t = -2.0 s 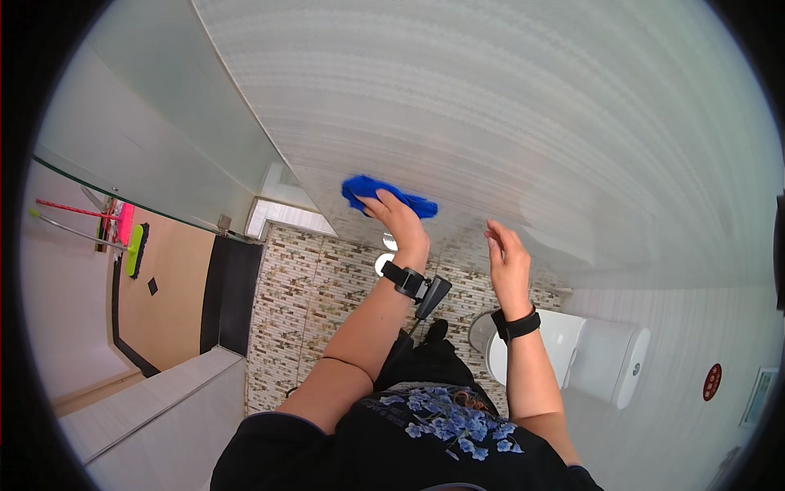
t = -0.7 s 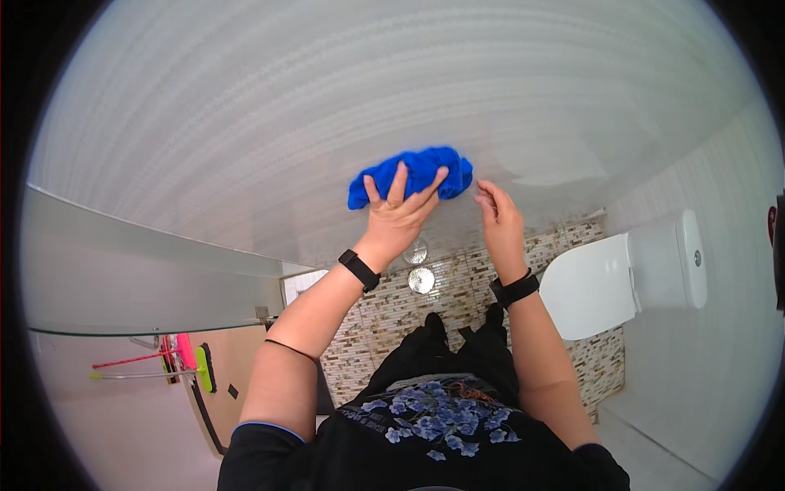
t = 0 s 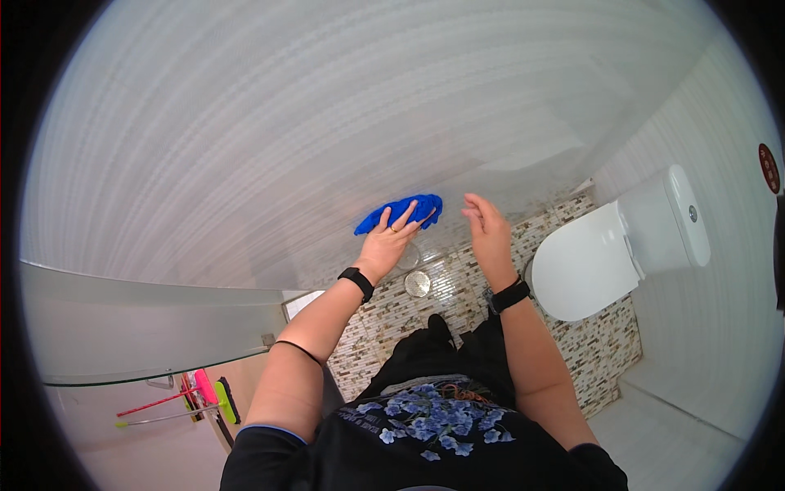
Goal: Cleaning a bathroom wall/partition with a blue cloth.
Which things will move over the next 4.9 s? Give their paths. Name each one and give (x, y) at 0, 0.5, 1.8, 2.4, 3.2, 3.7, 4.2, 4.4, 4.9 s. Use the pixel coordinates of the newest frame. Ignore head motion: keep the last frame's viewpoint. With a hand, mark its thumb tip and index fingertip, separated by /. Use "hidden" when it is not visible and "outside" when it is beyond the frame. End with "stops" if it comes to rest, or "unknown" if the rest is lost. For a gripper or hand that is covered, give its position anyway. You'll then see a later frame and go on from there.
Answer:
blue cloth: (401, 212) (433, 174) (462, 201) (361, 241) (281, 266) (312, 278) (316, 276) (295, 261) (282, 253)
left hand: (409, 240)/(427, 222) (445, 195)/(461, 178) (460, 223)/(477, 209) (377, 253)/(381, 238) (300, 251)/(275, 262) (327, 267)/(307, 276) (333, 263)/(310, 272) (316, 247)/(296, 254) (305, 237)/(297, 238)
right hand: (475, 211)/(473, 196) (483, 210)/(479, 197) (506, 209)/(501, 197) (381, 245)/(366, 235) (334, 275)/(317, 269) (386, 258)/(373, 253) (395, 253)/(386, 249) (395, 250)/(386, 247) (400, 238)/(391, 235)

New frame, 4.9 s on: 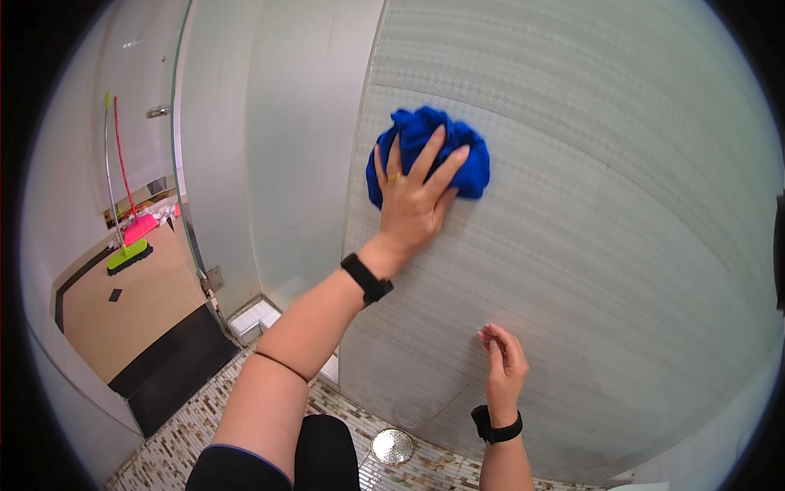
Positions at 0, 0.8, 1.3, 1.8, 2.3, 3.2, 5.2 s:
blue cloth: (428, 155) (468, 213) (502, 198) (494, 304) (594, 181) (618, 284) (540, 409)
left hand: (457, 187)/(472, 155) (484, 249)/(512, 224) (519, 233)/(544, 204) (501, 333)/(531, 329) (608, 222)/(638, 194) (621, 321)/(655, 312) (528, 430)/(556, 432)
right hand: (500, 342)/(495, 328) (506, 349)/(507, 333) (531, 359)/(533, 343) (530, 370)/(531, 356) (550, 378)/(551, 364) (554, 393)/(554, 383) (574, 436)/(579, 428)

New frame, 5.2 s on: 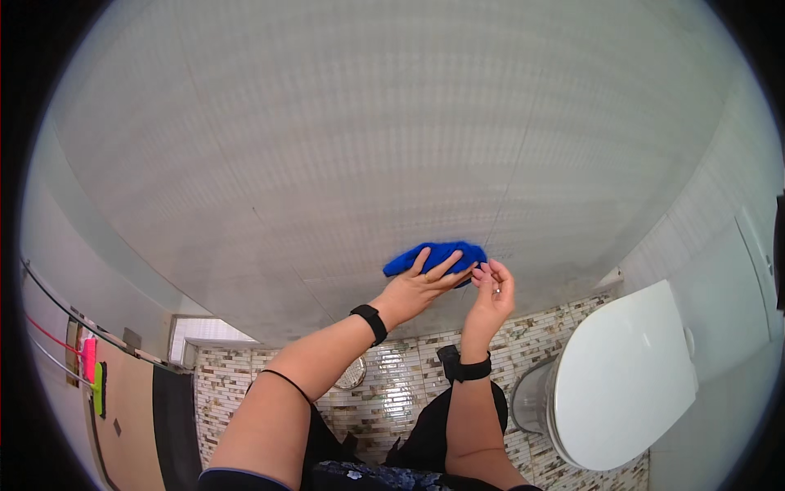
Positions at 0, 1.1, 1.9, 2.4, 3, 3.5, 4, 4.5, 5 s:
blue cloth: (437, 259) (363, 256) (291, 207) (294, 276) (254, 248) (224, 245) (215, 267) (176, 244) (200, 278)
left hand: (439, 288)/(473, 276) (374, 272)/(404, 262) (325, 220)/(335, 200) (308, 288)/(326, 279) (287, 257)/(275, 237) (254, 247)/(214, 231) (242, 264)/(208, 261) (199, 239)/(166, 237) (220, 272)/(191, 274)
right hand: (493, 274)/(495, 261) (418, 277)/(414, 270) (372, 273)/(367, 262) (362, 287)/(356, 280) (351, 288)/(343, 283) (350, 286)/(344, 280) (338, 292)/(333, 285) stops

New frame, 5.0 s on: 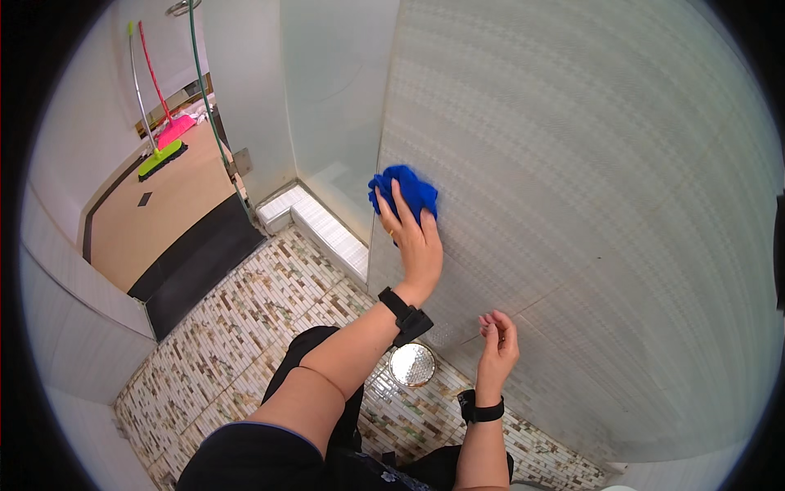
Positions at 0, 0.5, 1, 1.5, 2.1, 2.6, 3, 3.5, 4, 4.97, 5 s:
blue cloth: (404, 195) (392, 171) (379, 280) (423, 196) (406, 289) (446, 237) (437, 284) (422, 241) (468, 291) (556, 245) (561, 249)
left hand: (430, 211)/(396, 183) (422, 187)/(389, 158) (381, 272)/(365, 273) (452, 212)/(413, 183) (411, 284)/(389, 280) (462, 250)/(426, 223) (460, 297)/(429, 274) (439, 252)/(407, 228) (470, 309)/(498, 315) (549, 289)/(580, 289) (557, 287)/(589, 285)
right hand: (497, 325)/(497, 313) (491, 325)/(491, 314) (486, 347)/(484, 337) (503, 359)/(503, 348) (495, 363)/(496, 351) (493, 363)/(495, 351) (493, 364)/(497, 351) (502, 363)/(504, 350) (510, 364)/(515, 350) (528, 370)/(530, 359) (530, 371)/(531, 360)

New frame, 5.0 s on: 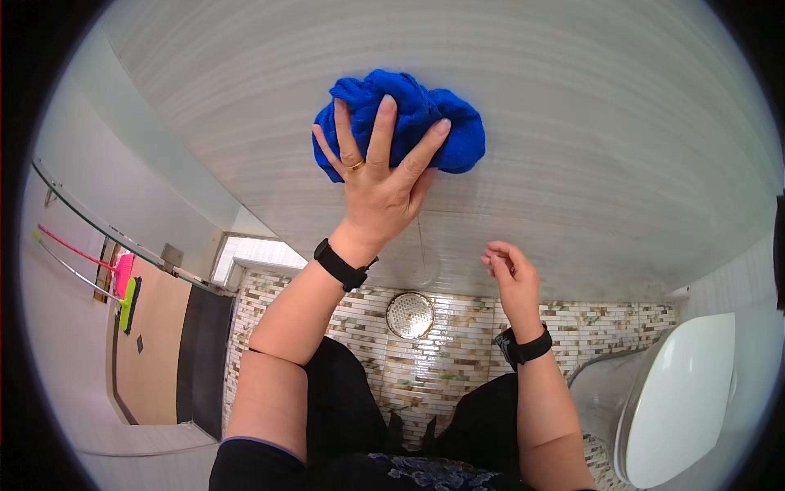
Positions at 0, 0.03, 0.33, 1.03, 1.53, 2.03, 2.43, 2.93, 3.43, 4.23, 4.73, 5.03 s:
blue cloth: (399, 124) (402, 124) (447, 208) (456, 230) (516, 167) (487, 257) (552, 197) (565, 225) (509, 278) (520, 264) (516, 291) (545, 274)
left hand: (434, 169)/(456, 145) (437, 161)/(459, 134) (459, 227)/(493, 223) (455, 249)/(494, 251) (533, 194)/(567, 187) (483, 277)/(517, 276) (555, 225)/(593, 220) (566, 247)/(603, 247) (502, 302)/(528, 296) (513, 279)/(509, 260) (513, 293)/(505, 291) (539, 282)/(531, 271)
right hand: (498, 258)/(493, 247) (500, 258)/(495, 247) (518, 261)/(514, 249) (517, 265)/(513, 257) (529, 266)/(527, 255) (534, 278)/(534, 272) (555, 271)/(553, 264) (579, 279)/(578, 269) (526, 315)/(530, 303) (533, 278)/(532, 262) (525, 292)/(521, 290) (553, 279)/(550, 272)

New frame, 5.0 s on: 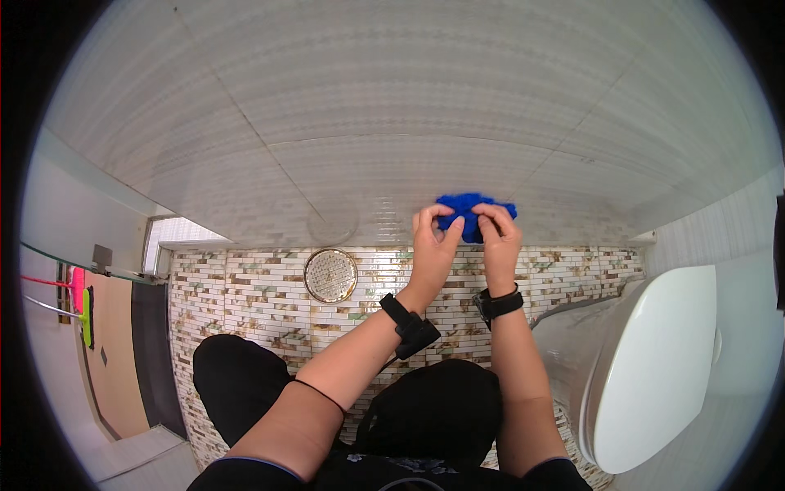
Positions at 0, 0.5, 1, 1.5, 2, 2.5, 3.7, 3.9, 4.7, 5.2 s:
blue cloth: (473, 214) (415, 211) (401, 230) (348, 195) (358, 232) (264, 182) (219, 202) (250, 219) (192, 204) (253, 237)
left hand: (466, 224)/(455, 211) (406, 224)/(388, 209) (396, 237)/(383, 230) (352, 214)/(324, 196) (357, 241)/(340, 234) (287, 194)/(251, 179) (232, 206)/(217, 196) (256, 219)/(246, 216) (202, 208)/(192, 194) (241, 230)/(244, 230)
right hand: (485, 219)/(479, 210) (436, 223)/(418, 208) (419, 240)/(400, 227) (381, 214)/(353, 191) (374, 239)/(349, 228) (307, 194)/(277, 173) (255, 218)/(235, 194) (276, 229)/(261, 212) (231, 217)/(211, 196) (283, 240)/(261, 228)

